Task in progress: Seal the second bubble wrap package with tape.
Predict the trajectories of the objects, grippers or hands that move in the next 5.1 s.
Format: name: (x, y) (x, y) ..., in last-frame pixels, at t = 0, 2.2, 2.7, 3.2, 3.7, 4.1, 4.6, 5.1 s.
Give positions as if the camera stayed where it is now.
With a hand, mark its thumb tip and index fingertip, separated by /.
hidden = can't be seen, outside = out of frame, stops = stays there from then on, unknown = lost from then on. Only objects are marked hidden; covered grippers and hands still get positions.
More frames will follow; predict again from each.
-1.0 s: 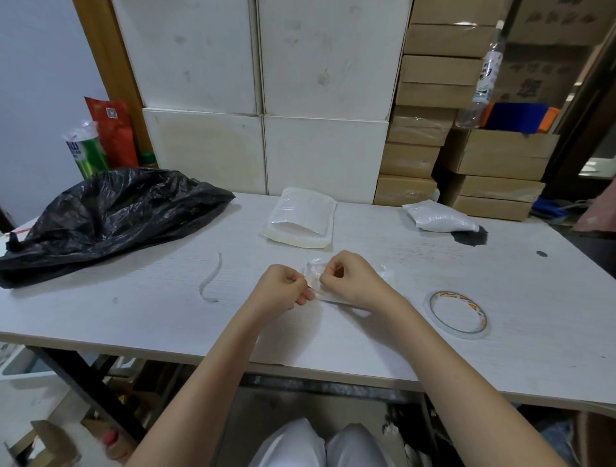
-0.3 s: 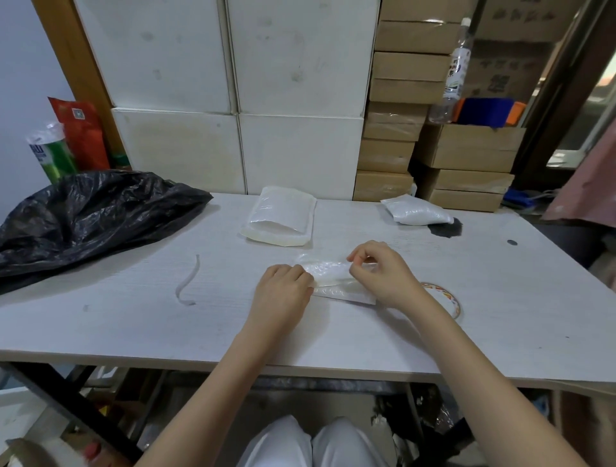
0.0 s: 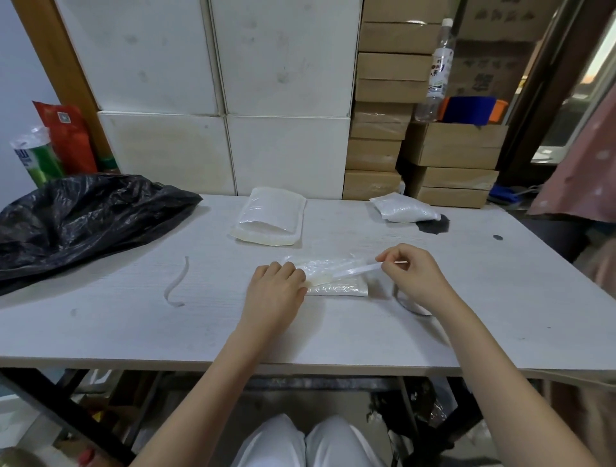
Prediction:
small folded white bubble wrap package: (328, 278) (329, 281) (324, 280) (319, 273) (318, 278) (309, 282) (319, 285) (322, 286)
curled white tape backing strip: (357, 269) (222, 294) stops
left hand: (299, 290)/(293, 292) (296, 284)/(297, 269) (295, 271)/(293, 260) (280, 258)/(270, 249) (278, 270)/(297, 256) (279, 262)/(291, 252) (320, 264)/(318, 251) (318, 268)/(314, 253)
right hand: (384, 263)/(388, 270) (322, 233)/(301, 226) (350, 262)/(357, 268) (350, 257)/(356, 270) (347, 254)/(362, 245) (318, 263)/(323, 249) (323, 264)/(321, 250) (326, 265)/(329, 253)

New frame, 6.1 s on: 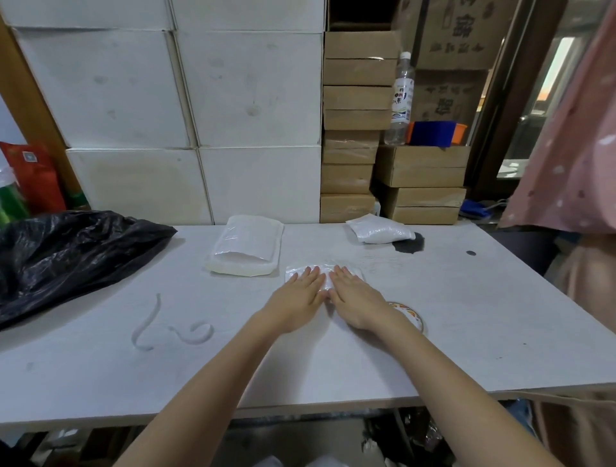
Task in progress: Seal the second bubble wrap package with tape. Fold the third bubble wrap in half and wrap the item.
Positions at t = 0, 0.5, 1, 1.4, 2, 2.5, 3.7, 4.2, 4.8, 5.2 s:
small folded white bubble wrap package: (325, 278) (320, 243) (315, 228) (323, 237) stops
white bubble wrap pouch with flap: (246, 246) (246, 246) (246, 246) (254, 243) (248, 247) (257, 280) (299, 345) (299, 308) (296, 311) (282, 312)
left hand: (323, 289)/(322, 272) (318, 250)/(315, 236) (312, 241)/(312, 229) (250, 234)/(249, 220) (244, 254)/(244, 240) (256, 289)/(253, 269) (250, 356)/(279, 332) (263, 308)/(252, 338) (257, 296)/(248, 323) (257, 301)/(248, 319)
right hand: (331, 288)/(333, 269) (324, 252)/(327, 236) (322, 230)/(327, 221) (256, 238)/(260, 227) (250, 256)/(253, 250) (265, 293)/(262, 278) (346, 367)/(328, 347) (332, 319)/(338, 335) (328, 304)/(342, 301) (283, 309)/(290, 284)

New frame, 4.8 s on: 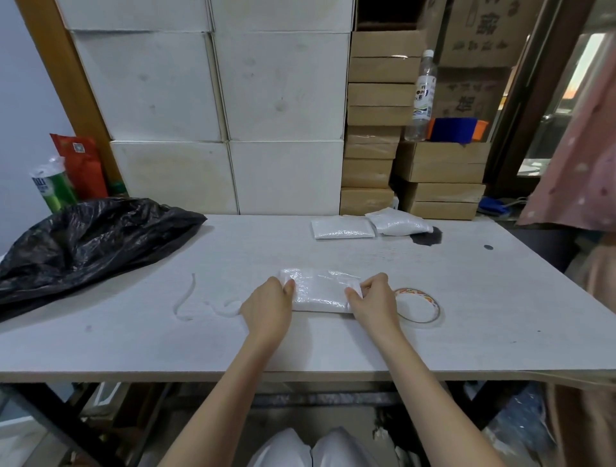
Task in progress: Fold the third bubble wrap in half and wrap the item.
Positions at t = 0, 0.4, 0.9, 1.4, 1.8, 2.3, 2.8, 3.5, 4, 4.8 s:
white bubble wrap pouch with flap: (321, 291) (308, 291) (331, 288) (315, 289) (321, 288) (320, 291) (321, 292) (321, 292) (324, 295) (325, 298)
left hand: (285, 277)/(277, 300) (284, 282)/(275, 298) (315, 295)/(310, 276) (322, 312)/(307, 275) (316, 266)/(315, 249) (327, 268)/(319, 254) (319, 262)/(313, 255) (313, 277)/(314, 266) (317, 302)/(318, 281) (307, 313)/(310, 306)
right hand: (350, 286)/(362, 285) (310, 287)/(315, 266) (316, 306)/(323, 272) (322, 300)/(313, 269) (321, 309)/(321, 280) (325, 307)/(318, 280) (330, 279)/(325, 252) (347, 288)/(340, 277) (356, 302)/(340, 295) (364, 271)/(344, 273)

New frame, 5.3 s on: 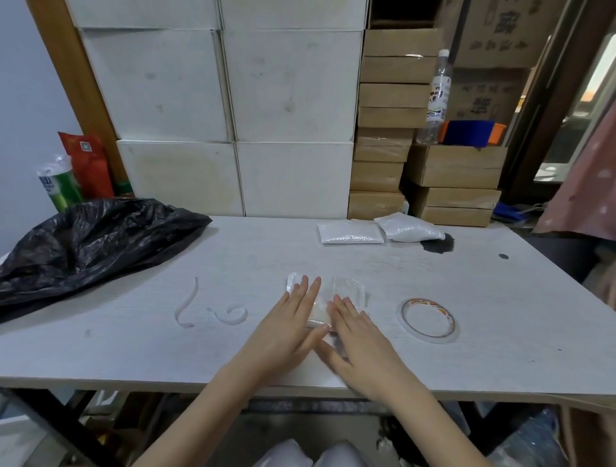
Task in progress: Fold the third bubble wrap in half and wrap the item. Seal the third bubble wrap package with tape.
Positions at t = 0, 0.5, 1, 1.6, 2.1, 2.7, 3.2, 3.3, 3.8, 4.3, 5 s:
white bubble wrap pouch with flap: (325, 300) (326, 302) (324, 301) (336, 302) (335, 302) (313, 311) (308, 314) (308, 314) (319, 313) stops
roll of double-sided tape: (428, 320) (428, 320) (428, 320) (417, 301) (407, 284) (329, 293) (330, 287) (333, 286) (340, 292) (346, 298) (335, 304)
left hand: (333, 328)/(323, 277) (322, 327)/(305, 315) (328, 326)/(317, 303) (318, 294)/(322, 295) (315, 299)/(320, 296) (293, 293)/(308, 296) (305, 298)/(296, 304) (306, 298)/(294, 305) (296, 296)/(290, 302) (287, 300)/(281, 310) (285, 305)/(277, 315)
right hand: (315, 341)/(329, 295) (324, 344)/(333, 287) (320, 331)/(321, 297) (401, 299)/(395, 290) (408, 303)/(407, 307) (328, 304)/(334, 309) (317, 300)/(327, 304) (318, 299)/(330, 304) (310, 291)/(320, 295) (304, 305)/(327, 314) (307, 313)/(326, 312)

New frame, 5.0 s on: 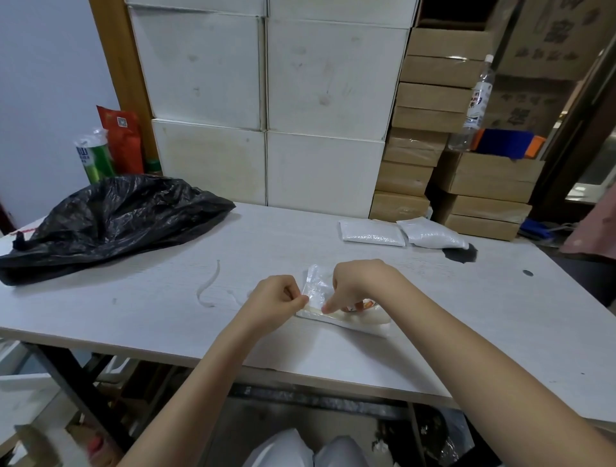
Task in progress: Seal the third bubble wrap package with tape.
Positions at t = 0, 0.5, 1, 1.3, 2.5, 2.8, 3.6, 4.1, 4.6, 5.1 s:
white bubble wrap pouch with flap: (337, 307) (341, 310) (344, 299) (345, 298) (352, 294) (354, 294) (335, 296) stops
roll of double-sided tape: (357, 300) (358, 299) (384, 294) (407, 312) (419, 310) (410, 309) (413, 310) (425, 299) (428, 311) (416, 320)
left hand: (305, 296)/(297, 305) (318, 300)/(327, 303) (323, 298)/(329, 299) (323, 300)/(329, 301) (350, 327)/(360, 304) (362, 305)/(356, 303) (387, 311)/(389, 300) (389, 299)/(386, 288) (382, 287)/(378, 282) (370, 334)/(368, 314)
right hand: (327, 307)/(346, 308) (322, 310)/(347, 309) (357, 280)/(373, 280) (360, 297)/(387, 293) (382, 302)/(398, 309) (380, 306)/(394, 313) (392, 311)/(393, 317) (408, 313)/(408, 315) (412, 308)/(416, 294) (404, 306)/(412, 315)

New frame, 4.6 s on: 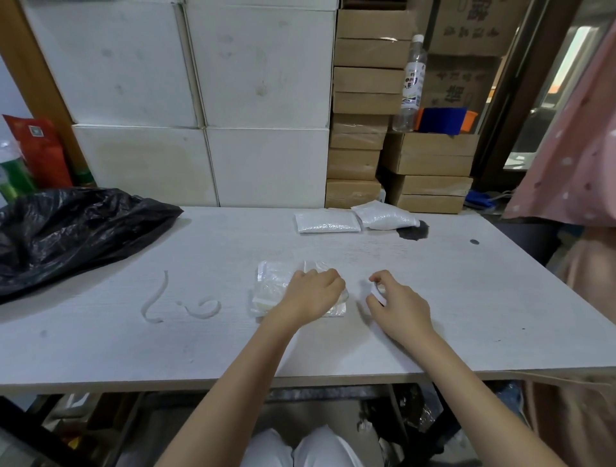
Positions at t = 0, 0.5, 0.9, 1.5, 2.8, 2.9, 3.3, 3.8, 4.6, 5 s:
white bubble wrap pouch with flap: (292, 288) (288, 289) (312, 305) (284, 309) (291, 291) stops
roll of double-sided tape: (382, 293) (372, 303) (369, 296) (391, 301) stops
left hand: (337, 275)/(334, 271) (330, 324)/(326, 304) (284, 270)/(278, 273) (264, 344)/(254, 319) (265, 300)/(279, 292) (266, 311)/(276, 308) (271, 302)/(254, 296) (257, 301)/(265, 305) (255, 301)/(263, 304) (262, 291)/(266, 305)
right hand: (368, 292)/(370, 277) (359, 291)/(369, 298) (358, 287)/(366, 286) (274, 341)/(275, 307) (299, 312)/(294, 277) (301, 299)/(293, 275) (271, 292)/(264, 290) (256, 298)/(264, 298) (266, 292)/(265, 300) (262, 294)/(260, 298)

